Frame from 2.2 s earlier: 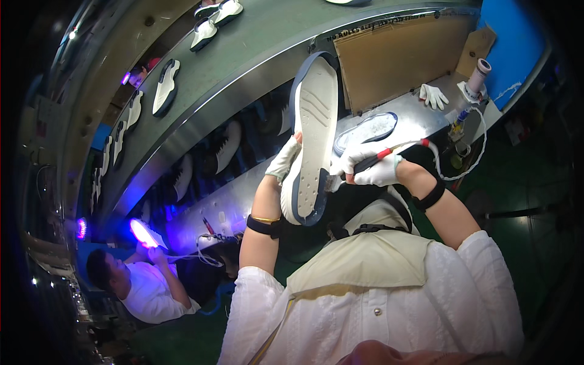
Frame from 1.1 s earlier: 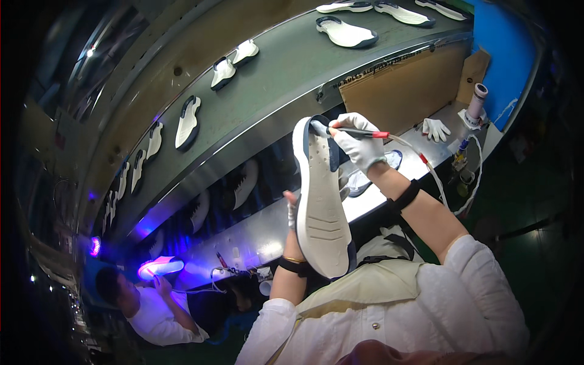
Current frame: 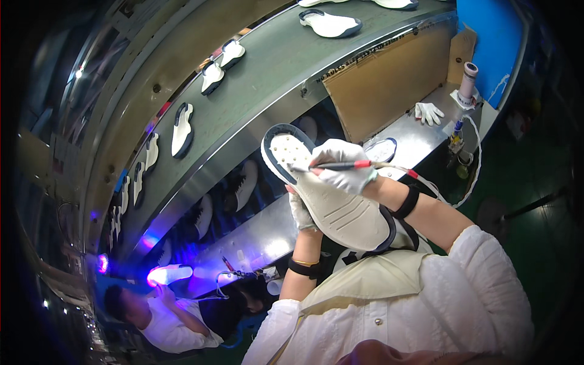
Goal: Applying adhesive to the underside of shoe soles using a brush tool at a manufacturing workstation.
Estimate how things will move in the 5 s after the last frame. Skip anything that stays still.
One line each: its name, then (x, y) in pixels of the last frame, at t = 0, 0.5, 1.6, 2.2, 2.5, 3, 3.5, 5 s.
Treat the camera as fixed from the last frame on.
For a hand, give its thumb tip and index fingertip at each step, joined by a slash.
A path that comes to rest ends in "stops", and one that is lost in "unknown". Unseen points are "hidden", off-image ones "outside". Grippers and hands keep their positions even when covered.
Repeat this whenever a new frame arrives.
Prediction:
white shoe sole with navy trim: (326, 190) (319, 192) (315, 196) (328, 191) (306, 177) (299, 164) (294, 157) (344, 171)
black and red glue brush with hose: (330, 166) (337, 208) (351, 214) (363, 213) (356, 222) (356, 236) (360, 215) (380, 200)
left hand: (284, 187)/(303, 170) (281, 190)/(311, 167) (288, 207)/(310, 184) (302, 225)/(326, 198) (283, 215)/(307, 182) (276, 208)/(306, 169) (270, 205)/(303, 165) (304, 177)/(319, 174)
right hand: (316, 176)/(314, 168) (324, 208)/(321, 201) (338, 219)/(336, 216) (351, 219)/(352, 216) (344, 234)/(344, 227) (344, 244)/(347, 237) (344, 226)/(345, 220) (370, 218)/(369, 213)

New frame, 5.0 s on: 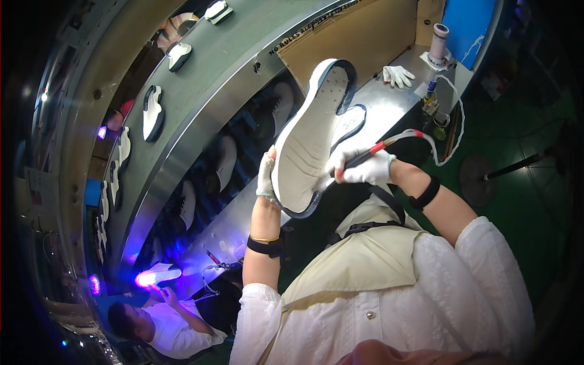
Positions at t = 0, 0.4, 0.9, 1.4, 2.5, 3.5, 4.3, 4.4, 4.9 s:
white shoe sole with navy trim: (310, 137) (310, 136) (306, 141) (308, 139) (323, 145) (290, 147) (269, 145) (269, 147) (292, 155)
black and red glue brush with hose: (351, 162) (352, 154) (363, 146) (363, 111) (337, 118) (311, 161) (330, 208) (330, 196) (337, 155)
left hand: (268, 148)/(284, 143) (266, 151)/(286, 142) (264, 157)/(292, 145) (265, 171)/(297, 150) (279, 186)/(315, 151) (268, 186)/(290, 153) (247, 182)/(268, 143) (246, 185)/(267, 142) (257, 183)/(299, 148)
right hand: (343, 183)/(341, 177) (350, 165)/(346, 163) (353, 159)/(351, 154) (358, 121)/(357, 116) (312, 114)/(316, 108) (298, 160)/(295, 155) (315, 214)/(312, 213) (318, 209)/(317, 208) (325, 168)/(325, 161)

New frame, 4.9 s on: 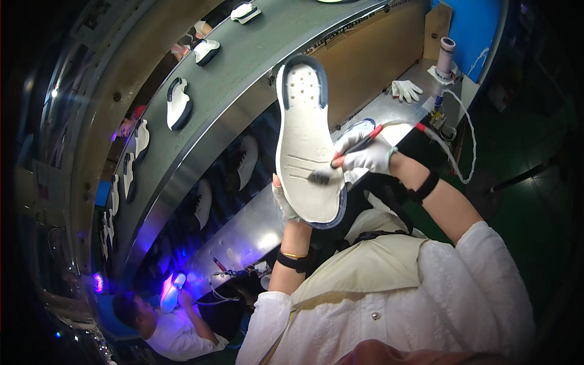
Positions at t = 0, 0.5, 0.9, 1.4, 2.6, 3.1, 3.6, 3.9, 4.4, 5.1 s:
white shoe sole with navy trim: (308, 142) (309, 155) (321, 148) (327, 145) (265, 38) (272, 34) stops
white shoe sole with navy trim: (178, 103) (178, 103) (178, 103) (178, 103) (178, 103) (178, 103) (142, 175) (205, 248) (248, 239) (270, 196)
black and red glue brush with hose: (347, 154) (347, 212) (365, 161) (372, 148) (428, 153) (383, 159) (379, 150) (366, 143) (348, 161) (276, 149)
left hand: (273, 175)/(313, 147) (275, 177)/(302, 153) (286, 176)/(315, 157) (291, 174)/(316, 157) (228, 63)/(252, 46) (191, 127)/(184, 121) (113, 209)/(113, 189) (137, 210)/(147, 205) (208, 235)/(238, 198) (227, 205)/(247, 163)
right hand: (336, 166)/(336, 159) (342, 218)/(340, 218) (353, 161)/(359, 163) (356, 146)/(358, 147) (417, 153)/(422, 150) (374, 167)/(374, 153) (368, 158)/(368, 147) (361, 150)/(358, 138) (341, 168)/(339, 161) (263, 160)/(263, 148)

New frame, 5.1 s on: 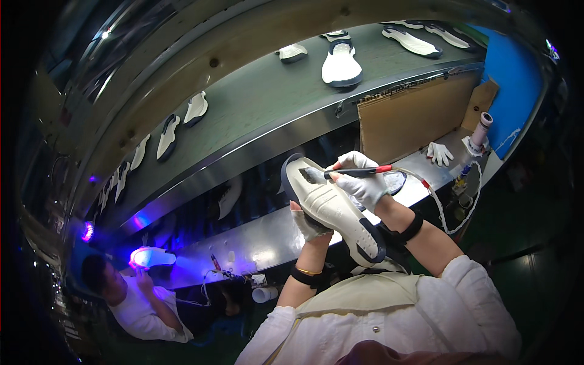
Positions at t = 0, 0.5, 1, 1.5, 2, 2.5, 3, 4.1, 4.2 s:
white shoe sole with navy trim: (332, 208) (341, 213) (335, 213) (328, 210) (325, 210) (329, 215) (303, 197) (302, 182) (302, 183)
black and red glue brush with hose: (347, 172) (341, 181) (338, 203) (348, 215) (356, 224) (368, 223) (362, 236) (373, 219) (374, 217)
left hand: (284, 204)/(309, 174) (292, 204)/(317, 177) (281, 207)/(309, 179) (276, 202)/(307, 166) (275, 191)/(313, 165) (309, 223)/(328, 212) (280, 214)/(319, 185) (277, 204)/(313, 165) (276, 204)/(312, 165)
right hand: (333, 177)/(336, 167) (322, 185)/(324, 178) (326, 206)/(324, 199) (333, 222)/(332, 216) (346, 229)/(345, 224) (355, 229)/(354, 224) (348, 244)/(347, 237) (351, 228)/(352, 222) (352, 224)/(353, 218)

